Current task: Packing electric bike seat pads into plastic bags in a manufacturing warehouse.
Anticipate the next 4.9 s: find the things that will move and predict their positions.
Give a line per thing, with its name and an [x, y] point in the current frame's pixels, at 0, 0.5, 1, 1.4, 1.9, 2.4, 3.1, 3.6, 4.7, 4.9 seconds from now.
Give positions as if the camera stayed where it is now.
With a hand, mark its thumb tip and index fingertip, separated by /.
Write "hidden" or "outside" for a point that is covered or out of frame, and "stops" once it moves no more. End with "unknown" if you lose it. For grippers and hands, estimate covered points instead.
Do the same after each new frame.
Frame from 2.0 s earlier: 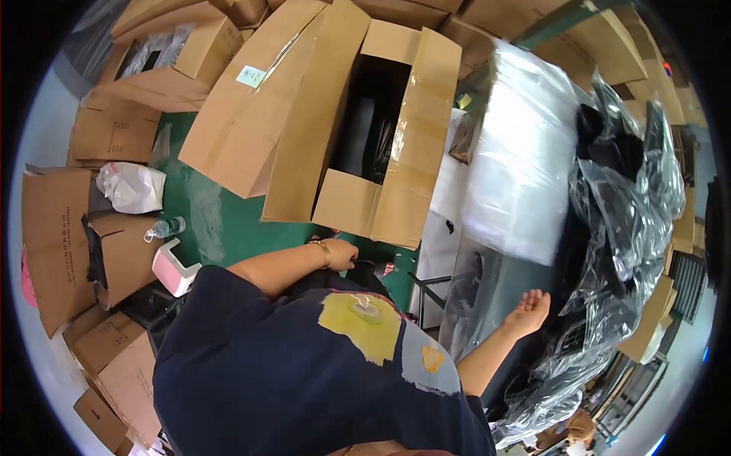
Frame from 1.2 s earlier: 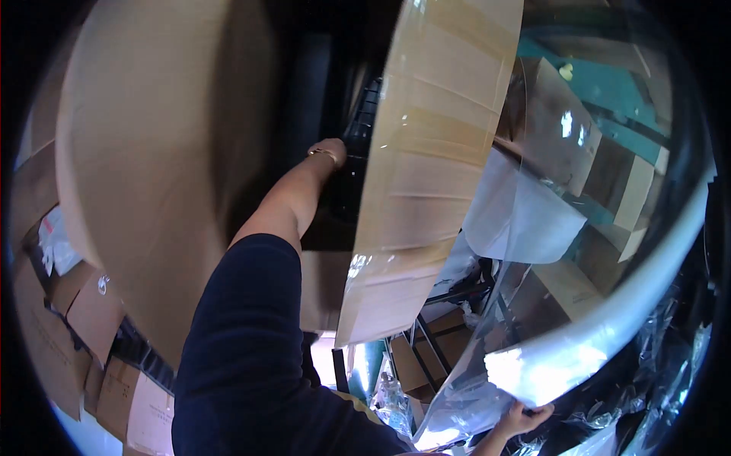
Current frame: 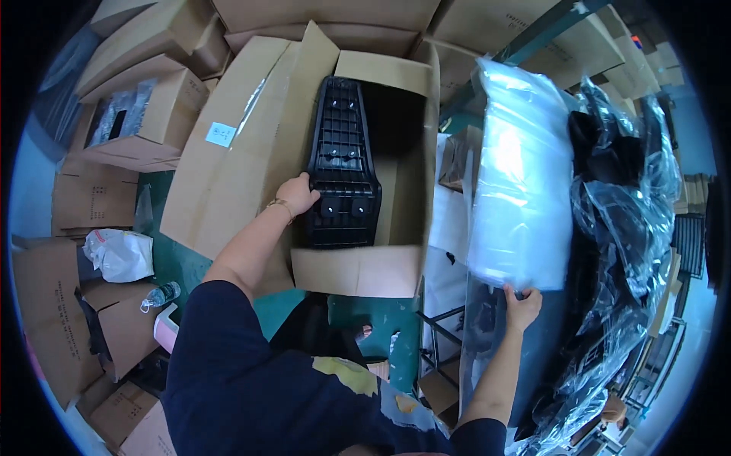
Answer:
black bike seat pad: [343, 165] [363, 185] [363, 185] [363, 185] [360, 182] [348, 197] [397, 372] outside outside outside
left hand: [312, 187]/[303, 180] [311, 222]/[304, 212] [326, 303]/[327, 309] [319, 338]/[326, 336] [319, 336]/[326, 333] [320, 286]/[326, 292] [393, 294]/[425, 307] [230, 358]/[271, 341] outside/[418, 449] outside
right hand: [507, 288]/[525, 293] [418, 333]/[423, 325] [385, 244]/[389, 237] [377, 235]/[388, 232] [379, 226]/[381, 229] [412, 209]/[408, 212] [424, 409]/[439, 409] [434, 444]/[442, 443] [475, 445]/[461, 424] [492, 454]/[477, 437]

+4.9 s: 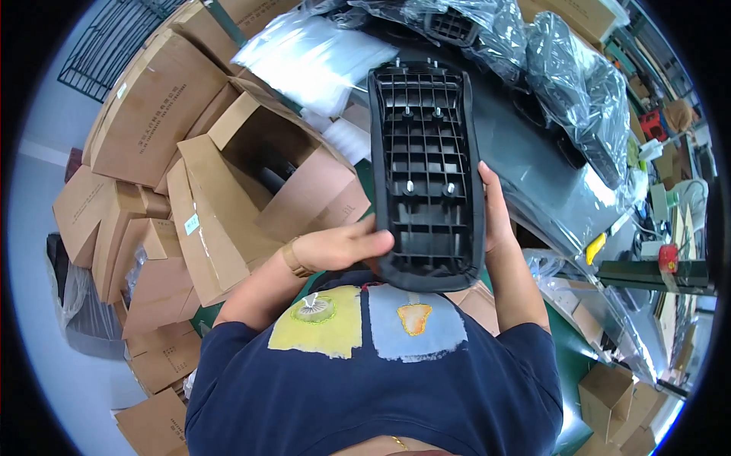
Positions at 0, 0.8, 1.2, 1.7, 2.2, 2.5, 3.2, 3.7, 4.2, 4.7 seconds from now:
black bike seat pad: [426, 165] [450, 163] [464, 158] [470, 151] [454, 125] [427, 124] [380, 75] [380, 75] [380, 75] [359, 57]
clear plastic bag: hidden hidden [314, 55] [319, 53] [315, 52] [312, 39] [290, 45] [300, 57] [309, 62] [304, 47]
left hand: [390, 235]/[409, 220] [374, 168]/[379, 169] [356, 81]/[350, 82] [340, 75]/[337, 80] [332, 70]/[332, 73] [292, 40]/[296, 43] [341, 66]/[324, 66] [296, 116]/[296, 121] [350, 96]/[345, 104] [323, 77]/[320, 90]
right hand: [482, 165]/[442, 171] [494, 233]/[486, 215] [524, 223]/[518, 213] [535, 186]/[531, 177] [489, 124]/[493, 132] [467, 113]/[476, 117] [352, 62]/[361, 31] [358, 37]/[358, 37] [371, 55]/[383, 59] [367, 38]/[376, 44]

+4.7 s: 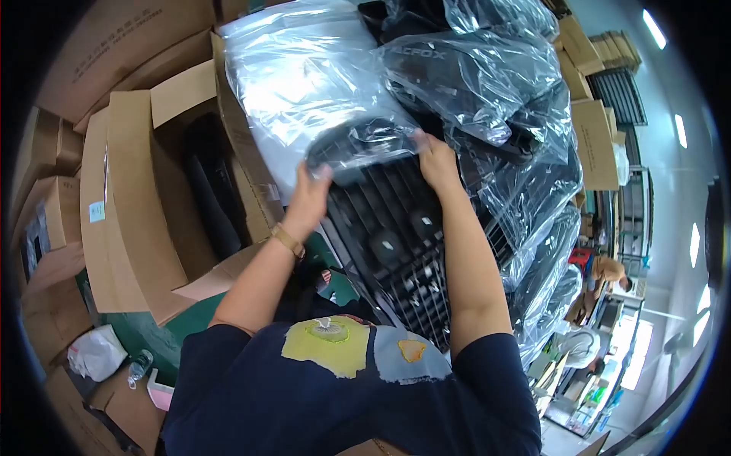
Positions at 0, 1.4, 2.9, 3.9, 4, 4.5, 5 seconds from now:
black bike seat pad: [397, 228] [454, 405] outside [537, 331] [519, 306] [403, 156] [403, 156]
clear plastic bag: [331, 103] [343, 143] [497, 217] [506, 160] [495, 149] [531, 206] [531, 206]
left hand: [327, 170]/[309, 162] [423, 285]/[427, 272] [501, 410]/[515, 410] [322, 369]/[324, 360] [294, 356]/[294, 346] [207, 256]/[210, 252] [233, 240]/[235, 235]
right hand: [413, 142]/[413, 148] [388, 370]/[385, 352] [411, 388]/[395, 373] [510, 306]/[503, 288] [513, 301]/[500, 277] [384, 249]/[393, 241] [382, 223]/[396, 233]

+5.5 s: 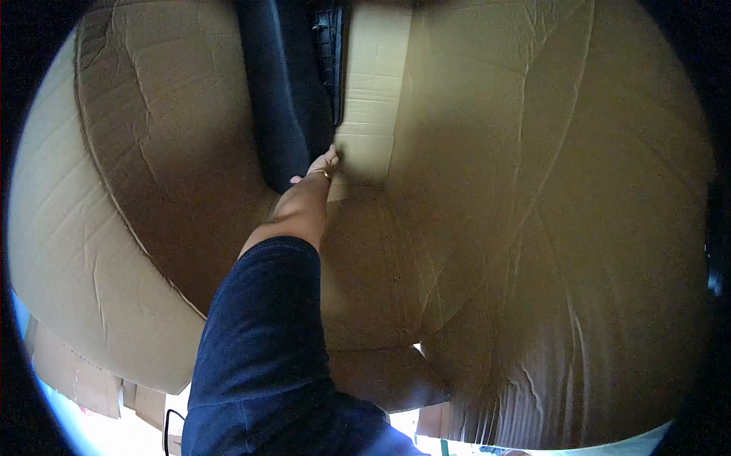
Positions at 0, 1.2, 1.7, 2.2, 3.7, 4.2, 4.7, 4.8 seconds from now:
black bike seat pad: [286, 91] hidden hidden outside outside stops
right hand: [548, 426]/[557, 437] [543, 411]/[546, 415] outside/[449, 429] [495, 434]/[496, 414] [463, 452]/[491, 447] outside/[493, 451] outside/[489, 451] outside

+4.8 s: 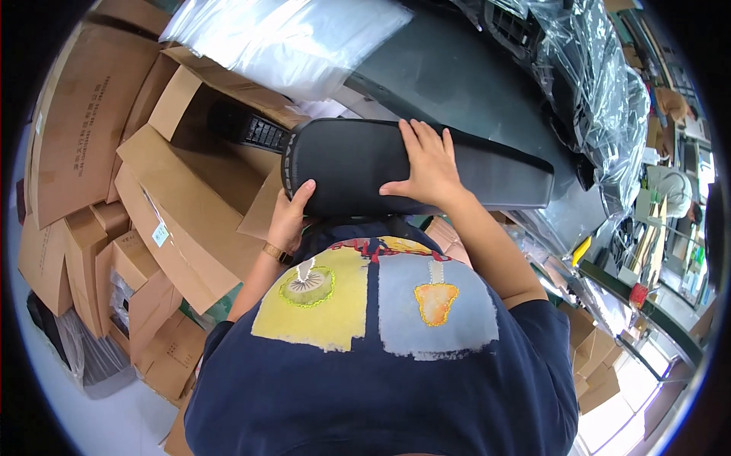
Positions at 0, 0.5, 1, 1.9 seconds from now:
left hand: [307, 181]/[306, 180] [301, 174]/[299, 173] [305, 171]/[305, 170] [287, 149]/[268, 140]
right hand: [389, 178]/[406, 124] [380, 164]/[393, 124] [394, 173]/[411, 121] [441, 204]/[452, 163]

